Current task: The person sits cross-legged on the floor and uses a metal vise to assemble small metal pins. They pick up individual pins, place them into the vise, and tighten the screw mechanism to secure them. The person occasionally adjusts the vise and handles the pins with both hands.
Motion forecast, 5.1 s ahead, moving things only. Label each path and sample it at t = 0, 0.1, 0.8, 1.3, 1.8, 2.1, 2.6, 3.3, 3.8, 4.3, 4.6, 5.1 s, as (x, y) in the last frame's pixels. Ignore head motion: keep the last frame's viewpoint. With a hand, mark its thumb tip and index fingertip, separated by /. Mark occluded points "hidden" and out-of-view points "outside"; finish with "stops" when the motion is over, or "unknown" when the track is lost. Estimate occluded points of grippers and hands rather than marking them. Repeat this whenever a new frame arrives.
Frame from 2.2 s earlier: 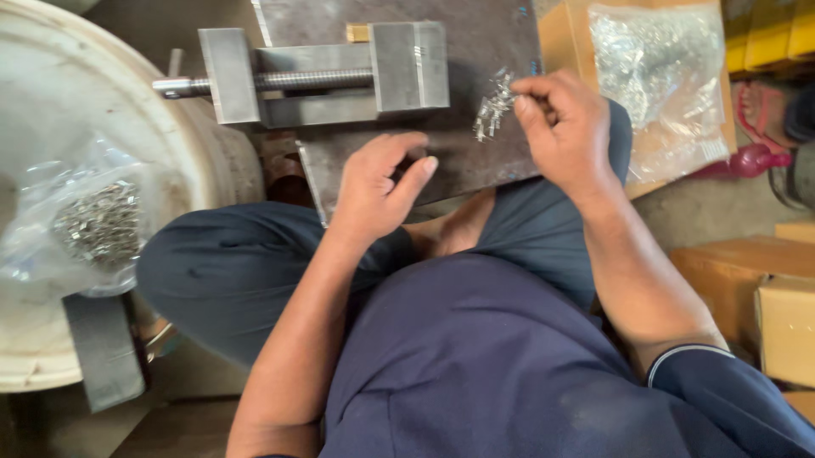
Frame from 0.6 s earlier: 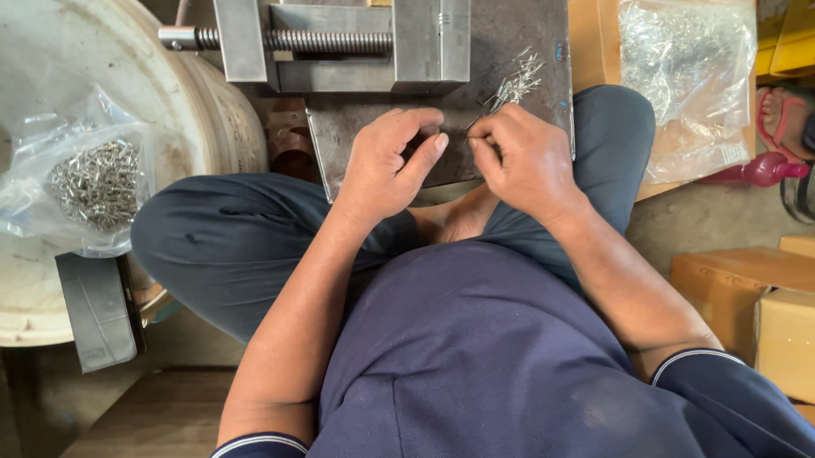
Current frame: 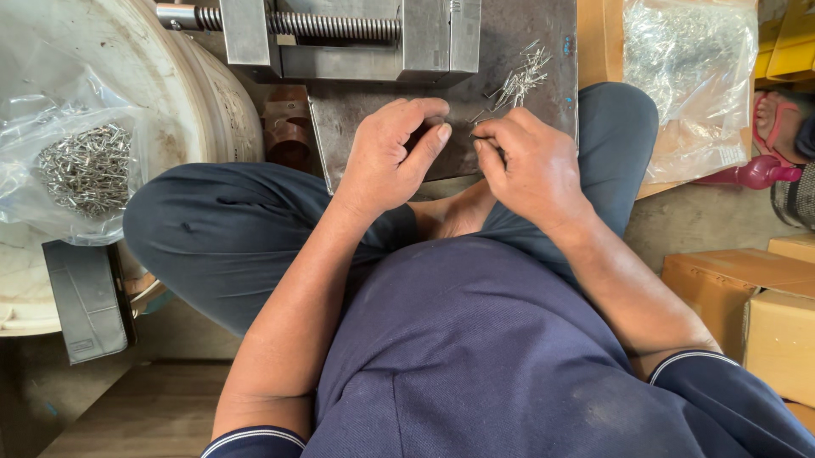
small metal pin: (472, 135) (471, 134) (460, 132) (477, 81) (459, 2) hidden hidden hidden hidden hidden hidden hidden
small metal pin: hidden hidden hidden hidden hidden hidden (478, 115) (459, 130) (459, 137) (488, 97) outside outside
left hand: (446, 130)/(445, 110) (446, 130)/(445, 110) (456, 142)/(453, 129) (459, 146)/(453, 116) (456, 142)/(452, 116) (448, 132)/(445, 111) (453, 135)/(450, 113) (458, 141)/(453, 146) (459, 148)/(454, 148) (452, 143)/(448, 144) (445, 135)/(446, 140) (444, 136)/(448, 139)
right hand: (479, 142)/(478, 132) (478, 142)/(478, 132) (480, 122)/(478, 131) (493, 81)/(496, 75) outside (509, 56)/(510, 44) (481, 107)/(488, 103) (472, 131)/(469, 121) (469, 137)/(469, 135) (503, 92)/(503, 82) outside outside

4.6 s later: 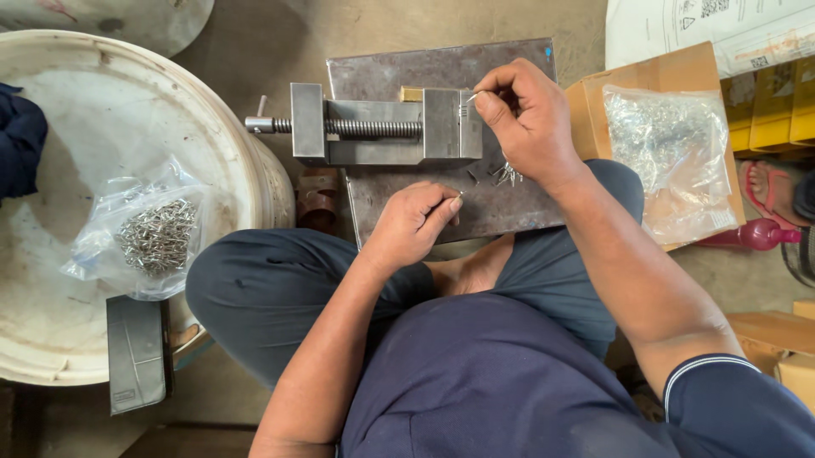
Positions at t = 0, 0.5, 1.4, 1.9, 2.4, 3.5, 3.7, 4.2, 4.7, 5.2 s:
small metal pin: (460, 195) (459, 195) (481, 125) (464, 100) hidden hidden hidden hidden hidden hidden
small metal pin: hidden hidden hidden hidden hidden (467, 199) (465, 194) (468, 105) (468, 104) hidden
right hand: (480, 98)/(486, 94) (468, 102)/(474, 99) (490, 126)/(493, 119) (471, 101)/(472, 93) (507, 126)/(508, 116) (478, 194)/(475, 198) (475, 194)/(478, 190) (475, 104)/(478, 100) (476, 105)/(480, 101) (530, 135)/(531, 124)

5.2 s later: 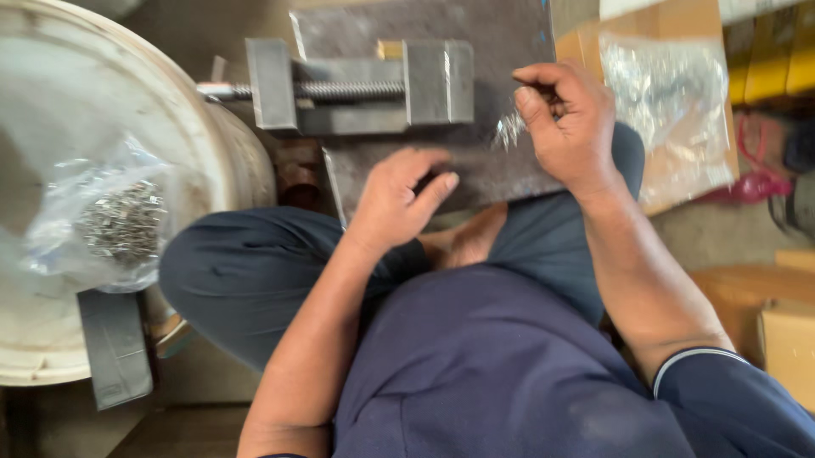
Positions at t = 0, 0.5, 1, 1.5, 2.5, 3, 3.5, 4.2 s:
left hand: (454, 185)/(447, 164) (475, 289)/(470, 262) (471, 278)/(438, 263) (469, 286)/(445, 263) (190, 251)/(158, 261) (178, 232)/(133, 246) (185, 293)/(145, 291) (452, 172)/(440, 175)
right hand: (522, 92)/(522, 79) (554, 200)/(558, 200) (452, 246)/(468, 244) (466, 260)/(480, 253) (483, 255)/(483, 237) (487, 252)/(486, 233) (506, 229)/(505, 223) (502, 162)/(502, 158)

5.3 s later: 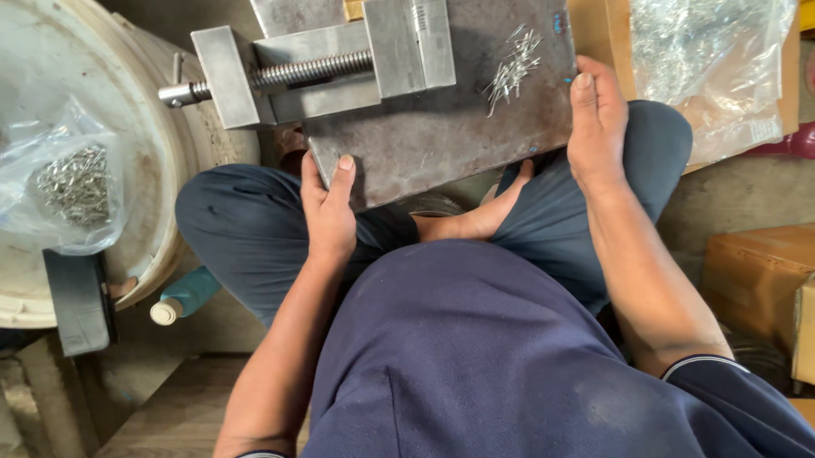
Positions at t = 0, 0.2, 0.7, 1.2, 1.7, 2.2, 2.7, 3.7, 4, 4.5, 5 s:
steel screw vise: (326, 66) (326, 66) (326, 66) (326, 66) (326, 66) (326, 66) (326, 66) (326, 66) (322, 61) (318, 53) (301, 71)
small metal work table: (427, 66) (422, 65) (408, 89) stops
small metal pin: hidden hidden hidden hidden (465, 172) (453, 163) (443, 169) (409, 51) hidden hidden hidden
left hand: (343, 154)/(336, 133) (336, 147)/(331, 132) (304, 137)/(303, 120) (267, 161)/(227, 150) (411, 169)/(399, 152) (449, 177)/(449, 174) (435, 187)/(425, 193) (356, 170)/(355, 172) (113, 37)/(131, 21) (173, 28)/(135, 11) (171, 157)/(155, 145)
right hand: (581, 76)/(569, 61) (576, 89)/(566, 73) (538, 144)/(543, 122) (473, 177)/(472, 156) (468, 176)/(470, 170) (467, 157)/(466, 161) (453, 161)/(458, 156) (423, 63)/(424, 6) (415, 126)/outside (419, 116)/outside (539, 114)/(542, 94)

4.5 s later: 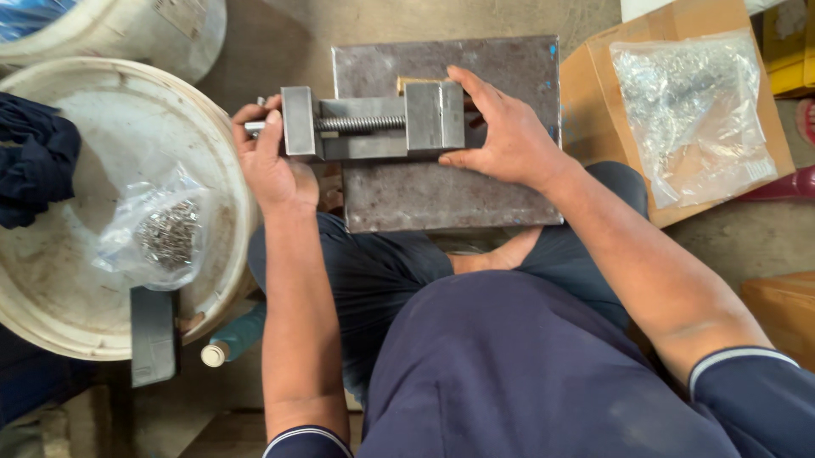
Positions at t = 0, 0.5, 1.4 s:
steel screw vise: (373, 122) (360, 134) (360, 134)
left hand: (275, 111)/(253, 101) (260, 197)/(248, 190) (442, 184)/(434, 182)
right hand: (445, 165)/(453, 67) (542, 164)/(543, 149) (486, 198)/(484, 184)

